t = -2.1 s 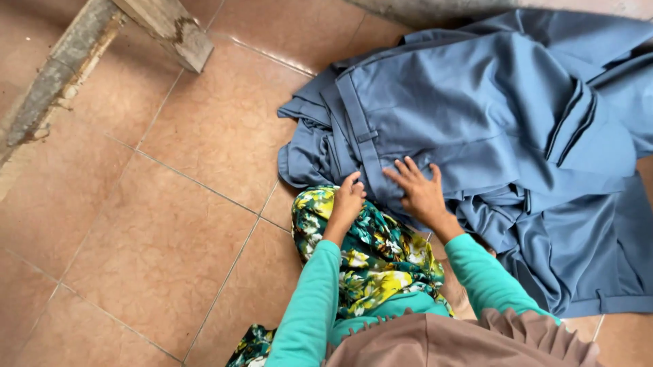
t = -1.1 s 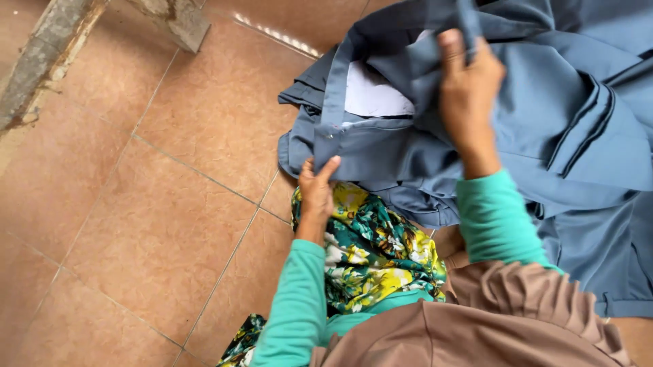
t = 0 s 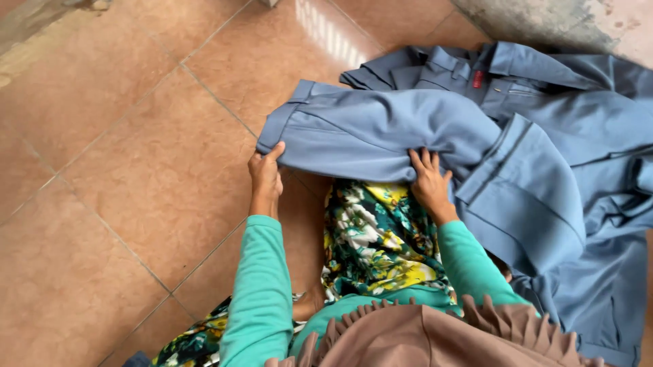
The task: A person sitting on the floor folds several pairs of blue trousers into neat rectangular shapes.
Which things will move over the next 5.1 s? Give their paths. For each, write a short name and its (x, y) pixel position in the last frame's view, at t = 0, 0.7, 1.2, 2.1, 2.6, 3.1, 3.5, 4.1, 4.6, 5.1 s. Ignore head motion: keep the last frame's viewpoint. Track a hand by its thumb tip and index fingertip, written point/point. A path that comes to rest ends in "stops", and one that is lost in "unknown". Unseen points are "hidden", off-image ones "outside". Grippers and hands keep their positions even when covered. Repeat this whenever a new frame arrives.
blue trousers: (428, 138) (269, 158) (214, 215) (212, 220) (215, 203) (220, 209) (222, 201) (168, 231) stops
left hand: (286, 136)/(266, 137) (160, 264)/(147, 280) (129, 295)/(104, 310) (172, 283)/(147, 273) (171, 282)/(146, 277) (276, 221)/(265, 204) (291, 217)/(284, 201) (208, 227)/(200, 227) (188, 254)/(165, 254) (172, 257)/(177, 264)
right hand: (421, 180)/(410, 150) (281, 205)/(260, 187) (240, 217)/(236, 193) (353, 135)/(352, 118) (374, 136)/(380, 111) (364, 113)/(373, 96) (360, 109)/(362, 93) (284, 177)/(283, 165) (283, 191)/(286, 183) (284, 195)/(294, 192)

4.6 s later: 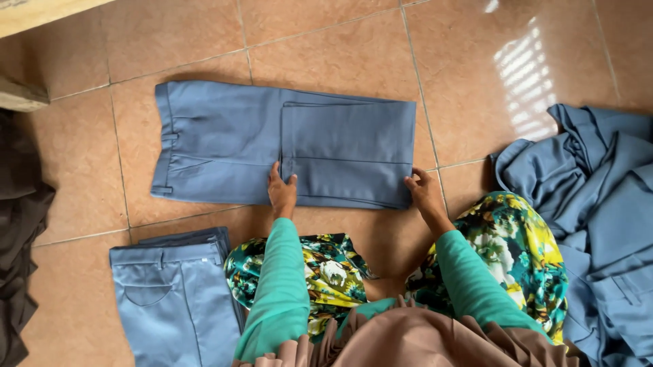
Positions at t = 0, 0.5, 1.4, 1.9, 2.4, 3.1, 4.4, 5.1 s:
blue trousers: (288, 146) (287, 146) (368, 152) (365, 162) (365, 169) (321, 174) (352, 157) (352, 160)
left hand: (292, 175)/(276, 163) (282, 170)/(279, 177) (327, 174)/(343, 172) (316, 197)/(301, 192) (335, 208)/(314, 206) (327, 157)/(303, 131) (290, 208)/(290, 209) (364, 221)/(363, 228)
right hand: (406, 176)/(410, 170) (406, 180)/(413, 182) (352, 182)/(360, 173) (394, 217)/(399, 191) (395, 236)/(398, 195) (382, 212)/(384, 210) (418, 218)/(422, 216) (404, 220)/(410, 216)

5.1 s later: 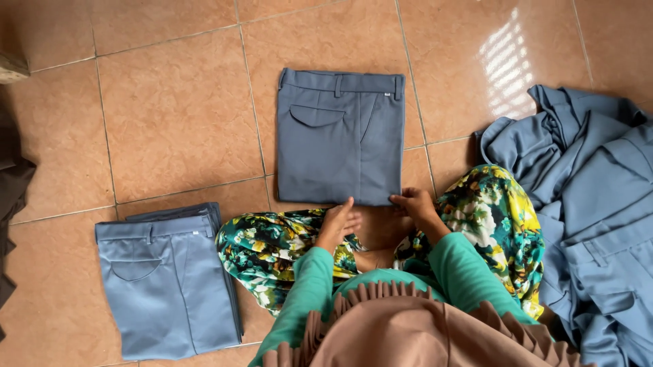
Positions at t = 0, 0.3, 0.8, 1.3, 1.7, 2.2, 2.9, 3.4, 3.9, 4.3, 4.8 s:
blue trousers: (340, 138) (337, 144) (323, 174) (117, 257) (164, 281) (160, 287) stops
blue trousers: (612, 265) (612, 265) (612, 265) (612, 265) (612, 265) (612, 265) (612, 265) (612, 265) (612, 265) (612, 265) outside
left hand: (352, 197)/(350, 207) (344, 193)/(336, 196) (301, 201)/(292, 198) (129, 320)/(108, 316) (193, 336)/(185, 344) (181, 317)/(144, 334) (238, 194)/(208, 186) (322, 159)/(300, 140) (424, 146)/(412, 119) (536, 203)/(545, 173) (555, 219)/(547, 202)
right hand: (389, 198)/(395, 194) (383, 196)/(392, 192) (384, 138)/(384, 139) (170, 163)/(166, 135) (200, 232)/(210, 201) (206, 225)/(191, 197) (251, 181)/(245, 155) (341, 152)/(350, 125) (438, 144)/(459, 121) (544, 202)/(583, 191) (573, 241)/(577, 232)

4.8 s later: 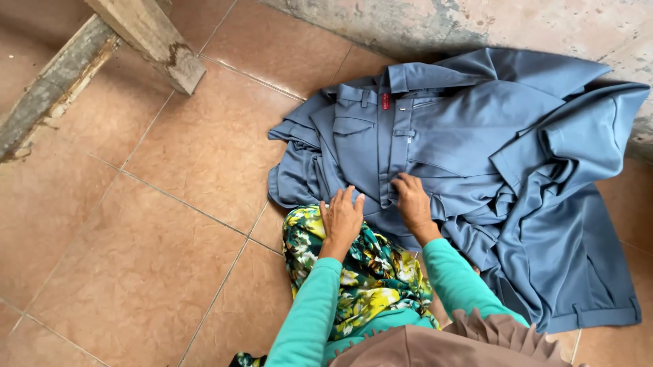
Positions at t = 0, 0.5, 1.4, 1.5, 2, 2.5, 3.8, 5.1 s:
blue trousers: (500, 138) (499, 134) (474, 143) (473, 144) (456, 148) (462, 152) (335, 148) (189, 298)
left hand: (363, 197)/(353, 187) (356, 190)/(353, 186) (374, 194)/(363, 168) (374, 188)/(363, 166) (352, 181)/(343, 153) (357, 189)/(353, 158) (148, 247)/(138, 235) (197, 326)/(214, 320)
right hand: (398, 186)/(392, 179) (413, 130)/(427, 105) (387, 114)/(382, 105) (390, 97)/(394, 78) (358, 115)/(355, 117) (359, 177)/(361, 175) (287, 126)/(293, 125) (219, 328)/(196, 327)

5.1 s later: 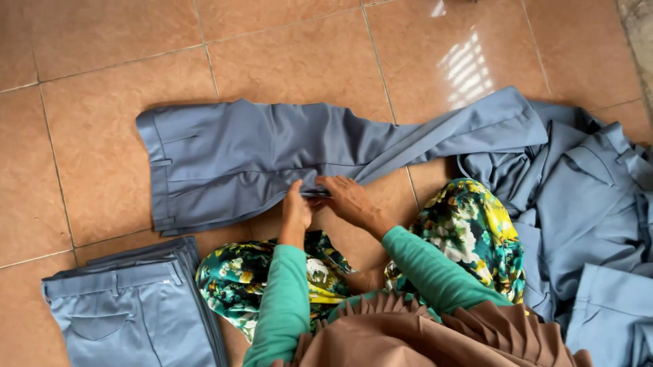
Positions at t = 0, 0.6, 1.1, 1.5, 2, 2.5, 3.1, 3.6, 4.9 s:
blue trousers: (306, 153) (283, 150) (281, 169) (280, 174) (282, 175) (279, 172) (280, 164) (278, 164) (299, 175)
left hand: (299, 178)/(306, 186) (168, 168)/(188, 169) (137, 208)/(153, 203) (230, 213)/(231, 224) (289, 210)/(282, 192) (287, 206)/(282, 192) (284, 200)/(273, 188) (282, 205)/(272, 188) (312, 174)/(322, 176)
right hand: (327, 199)/(318, 181) (422, 135)/(421, 131) (413, 191)/(404, 181) (416, 182)/(417, 171) (401, 191)/(420, 182) (395, 186)/(408, 183) (409, 137)/(411, 130) (401, 167)/(420, 156) (343, 183)/(354, 148)

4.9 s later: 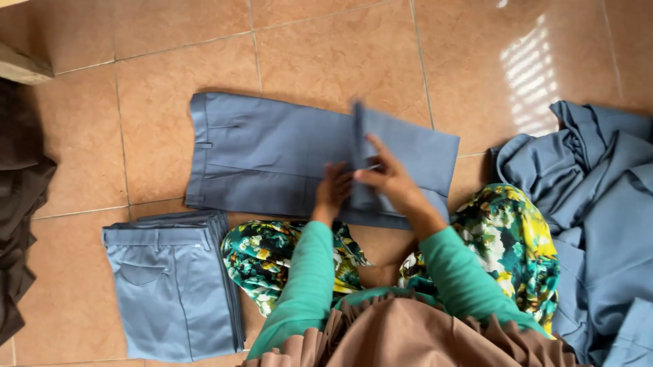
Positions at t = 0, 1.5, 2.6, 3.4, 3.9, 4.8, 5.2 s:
blue trousers: (321, 161) (362, 148) (361, 154) (334, 153) (352, 158) (191, 224) (178, 277)
left hand: (335, 162)/(346, 166) (300, 164)/(316, 166) (339, 197)/(328, 197) (367, 170)/(360, 152) (346, 200)/(338, 202) (167, 276)/(143, 267) (199, 332)/(182, 335)
right hand: (361, 172)/(378, 139) (341, 178)/(345, 143) (400, 213)/(407, 179) (368, 209)/(370, 202) (381, 206)/(378, 204) (240, 151)/(238, 132) (217, 232)/(223, 209)

